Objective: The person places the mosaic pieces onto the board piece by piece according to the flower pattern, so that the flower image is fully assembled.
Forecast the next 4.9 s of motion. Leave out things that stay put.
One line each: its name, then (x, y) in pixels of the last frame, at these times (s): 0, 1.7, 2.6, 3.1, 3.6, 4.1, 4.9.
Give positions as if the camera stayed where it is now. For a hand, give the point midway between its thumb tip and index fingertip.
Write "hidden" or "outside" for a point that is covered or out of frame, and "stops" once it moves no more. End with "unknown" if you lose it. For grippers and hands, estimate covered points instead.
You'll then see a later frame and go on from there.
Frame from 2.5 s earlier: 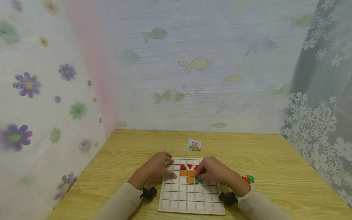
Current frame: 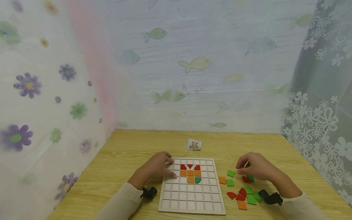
dark green quarter-circle tile: (250, 178) (247, 174) (227, 171) (216, 169) (205, 171) (197, 174) (187, 179)
right hand: (235, 172) (244, 174) (224, 170) (214, 169) (204, 171) (194, 173) (185, 178)

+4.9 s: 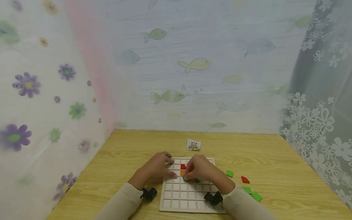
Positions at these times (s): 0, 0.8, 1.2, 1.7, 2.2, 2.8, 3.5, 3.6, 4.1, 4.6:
right hand: (184, 178) (183, 178) (183, 178) (183, 178) (184, 177) (197, 176) (208, 174) (210, 173) (222, 172) (236, 175)

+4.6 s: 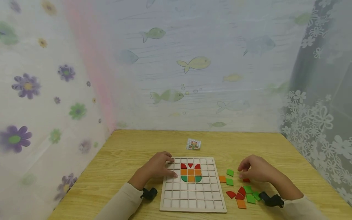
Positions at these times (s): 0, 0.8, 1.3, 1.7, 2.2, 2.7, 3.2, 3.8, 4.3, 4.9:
red quarter-circle tile: (246, 180) (244, 177) (244, 176) (242, 175) (236, 173) (230, 173) (218, 175) (208, 180) (202, 184) (200, 186)
right hand: (237, 174) (242, 179) (242, 178) (239, 175) (233, 174) (226, 172) (216, 174) (206, 178) (201, 180) (197, 183)

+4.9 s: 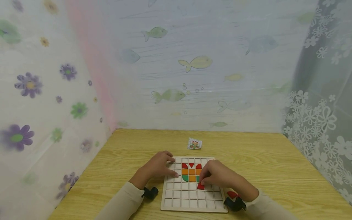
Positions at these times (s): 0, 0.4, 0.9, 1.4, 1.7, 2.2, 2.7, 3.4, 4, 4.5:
right hand: (198, 183) (198, 184) (198, 184) (199, 184) (202, 181) (213, 178) (222, 178) (229, 182) (230, 182) (226, 181)

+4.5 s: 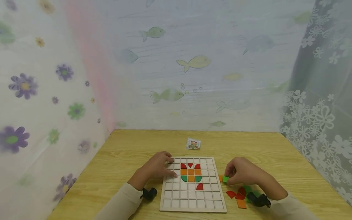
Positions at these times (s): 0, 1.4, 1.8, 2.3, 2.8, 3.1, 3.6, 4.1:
light green square tile: (226, 179) (209, 184) (208, 185) stops
right hand: (225, 181) (208, 185) (207, 186) (205, 187) (205, 187) (206, 186) (215, 172) (223, 170)

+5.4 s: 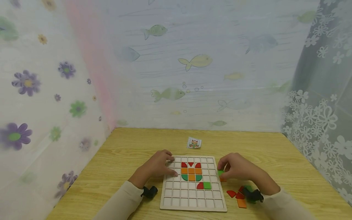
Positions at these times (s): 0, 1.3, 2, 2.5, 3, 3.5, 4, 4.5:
light green square tile: (222, 174) (207, 188) (206, 185) (201, 186) (196, 186) (192, 186) stops
right hand: (218, 175) (204, 189) (203, 187) (198, 187) (194, 187) (189, 187) stops

